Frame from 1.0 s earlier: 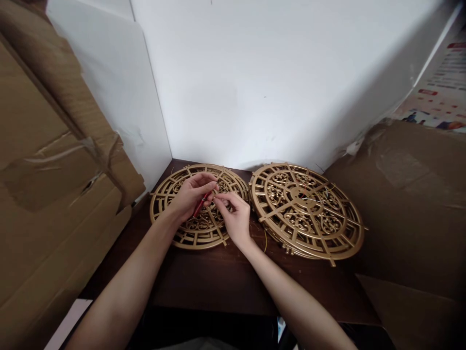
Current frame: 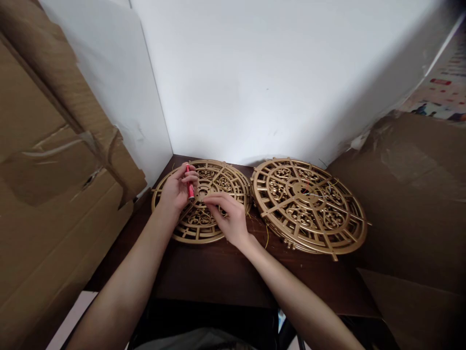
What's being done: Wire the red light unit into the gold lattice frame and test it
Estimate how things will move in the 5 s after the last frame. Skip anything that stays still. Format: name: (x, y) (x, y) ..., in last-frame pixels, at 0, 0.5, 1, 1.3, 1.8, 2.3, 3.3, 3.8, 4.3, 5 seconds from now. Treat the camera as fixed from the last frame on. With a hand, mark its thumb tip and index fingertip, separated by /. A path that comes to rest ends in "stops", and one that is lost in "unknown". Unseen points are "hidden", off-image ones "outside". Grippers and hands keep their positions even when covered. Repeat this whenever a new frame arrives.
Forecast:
red cylindrical battery unit: (190, 184) (198, 193) (188, 182) (197, 186) (197, 187) (200, 188) (195, 193) hidden hidden hidden
left hand: (186, 166)/(187, 166) (209, 174)/(207, 169) (188, 159)/(187, 161) (194, 166)/(195, 167) (194, 169)/(192, 170) (196, 170)/(194, 174) (202, 169)/(199, 168) (199, 187)/(209, 187) (208, 191)/(209, 192) (204, 184)/(203, 187)
right hand: (210, 205)/(201, 205) (211, 205)/(203, 206) (204, 216)/(196, 219) (201, 210)/(198, 208) (202, 210)/(201, 211) (206, 208)/(205, 211) (220, 194)/(215, 199) (240, 185)/(233, 190) (229, 194)/(241, 174) (199, 201)/(195, 193)

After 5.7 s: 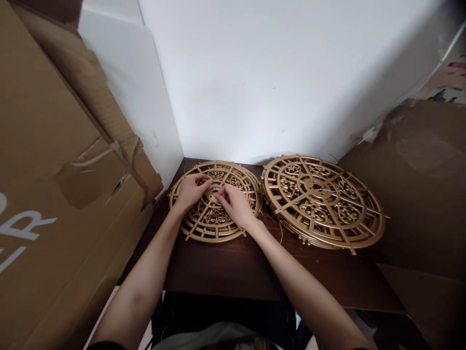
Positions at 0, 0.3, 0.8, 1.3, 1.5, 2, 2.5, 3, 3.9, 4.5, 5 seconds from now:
red cylindrical battery unit: (199, 183) (194, 203) (204, 193) (212, 188) (212, 189) hidden hidden hidden hidden (209, 188) (204, 184)
left hand: (215, 181)/(213, 181) (219, 182)/(216, 184) (225, 191)/(222, 176) (224, 189)/(226, 189) (219, 192)/(226, 190) (222, 195)/(227, 196) (223, 202)/(226, 203) (224, 190)/(229, 190) (226, 184)/(229, 182) (219, 192)/(222, 187) (215, 187)/(216, 188)
right hand: (218, 196)/(218, 198) (227, 187)/(225, 191) (225, 188)/(225, 190) (225, 187)/(225, 186) (230, 184)/(229, 182) (231, 184)/(229, 186) (232, 184)/(228, 186) (233, 187)/(232, 185) (224, 189)/(223, 192) (228, 185)/(231, 188) (232, 184)/(231, 181)

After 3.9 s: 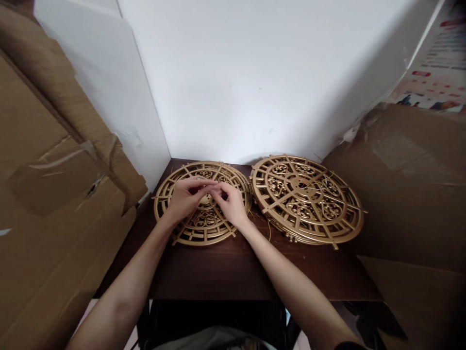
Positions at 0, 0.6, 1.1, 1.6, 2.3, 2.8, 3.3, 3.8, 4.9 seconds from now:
red cylindrical battery unit: hidden (197, 191) (192, 187) (185, 183) (180, 179) (174, 176) (173, 178) (171, 175) hidden
left hand: (214, 187)/(217, 185) (207, 195)/(211, 190) (204, 190)/(204, 191) (201, 180)/(201, 178) (197, 174)/(197, 173) (187, 169)/(188, 167) (187, 169)/(188, 167) (185, 167)/(187, 166) (209, 201)/(207, 185)
right hand: (212, 192)/(211, 195) (216, 188)/(219, 191) (220, 187)/(219, 183) (217, 194)/(209, 187) (213, 198)/(204, 195) (211, 198)/(203, 196) (216, 200)/(207, 205) (213, 205)/(204, 208) (212, 193)/(218, 209)

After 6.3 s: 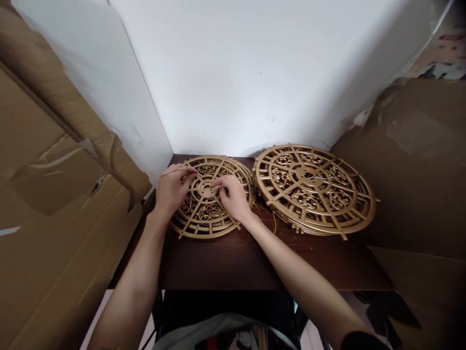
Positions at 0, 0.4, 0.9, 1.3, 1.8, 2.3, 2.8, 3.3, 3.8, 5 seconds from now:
red cylindrical battery unit: hidden hidden (181, 189) (186, 181) (206, 182) (210, 181) (197, 191) (190, 186) stops
thin lead wire: (191, 173) hidden hidden hidden hidden hidden hidden (200, 186) (192, 201) (182, 202)
left hand: (195, 174)/(198, 173) (209, 178)/(211, 178) (185, 160)/(185, 155) (190, 165)/(182, 163) (216, 184)/(216, 177) (217, 185)/(217, 177) (207, 174)/(205, 169) (189, 168)/(188, 165) stops
right hand: (223, 189)/(210, 190) (215, 185)/(208, 179) (218, 179)/(216, 178) (218, 179)/(216, 176) (218, 178)/(218, 180) (218, 179)/(218, 180) (224, 182)/(219, 181) (218, 197)/(206, 192) (202, 202)/(199, 204) (201, 204)/(200, 206)

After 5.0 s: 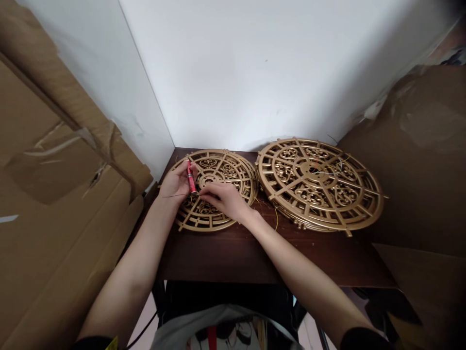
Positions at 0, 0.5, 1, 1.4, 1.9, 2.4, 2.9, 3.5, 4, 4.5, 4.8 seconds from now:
red cylindrical battery unit: (191, 179) (192, 181) (192, 180) (195, 180) (196, 183) (188, 187) (197, 176) (210, 186) (200, 182) stops
thin lead wire: (182, 195) (182, 197) (184, 197) (186, 197) (191, 205) (207, 173) hidden hidden hidden hidden hidden
left hand: (187, 163)/(188, 162) (188, 163)/(189, 161) (189, 164)/(190, 161) (191, 164)/(192, 164) (190, 167)/(190, 169) (196, 164)/(191, 161) (211, 173)/(208, 173) (222, 189)/(220, 189) (216, 187)/(222, 183) (200, 181)/(208, 181) (210, 186)/(213, 187)
right hand: (201, 198)/(201, 199) (202, 198)/(200, 200) (201, 198)/(201, 200) (202, 196)/(203, 198) (204, 195)/(207, 197) (217, 176)/(215, 179) (222, 171)/(221, 172) (234, 169)/(229, 164) (219, 175)/(210, 174) (216, 186)/(205, 186) (219, 180)/(212, 180)

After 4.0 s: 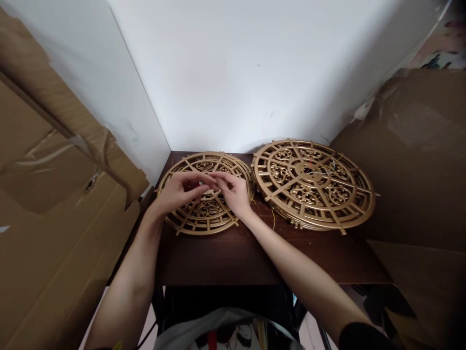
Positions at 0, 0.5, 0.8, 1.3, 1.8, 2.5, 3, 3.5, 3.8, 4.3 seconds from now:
red cylindrical battery unit: (197, 185) (199, 185) (200, 186) hidden hidden hidden hidden hidden (189, 199) (190, 200)
left hand: (213, 190)/(219, 185) (197, 184)/(204, 184) (207, 189)/(210, 190) (200, 171)/(201, 167) (210, 177)/(213, 174) (214, 180)/(219, 179) (209, 175)/(214, 171) (212, 174)/(214, 175) (207, 170)/(208, 170) (207, 171)/(207, 169)
right hand: (215, 178)/(207, 177) (213, 189)/(202, 189) (216, 182)/(209, 183) (221, 176)/(211, 168) (208, 182)/(202, 184) (224, 170)/(218, 173) (220, 172)/(216, 173) (208, 182)/(207, 188) (208, 182)/(207, 188) (211, 177)/(210, 182)

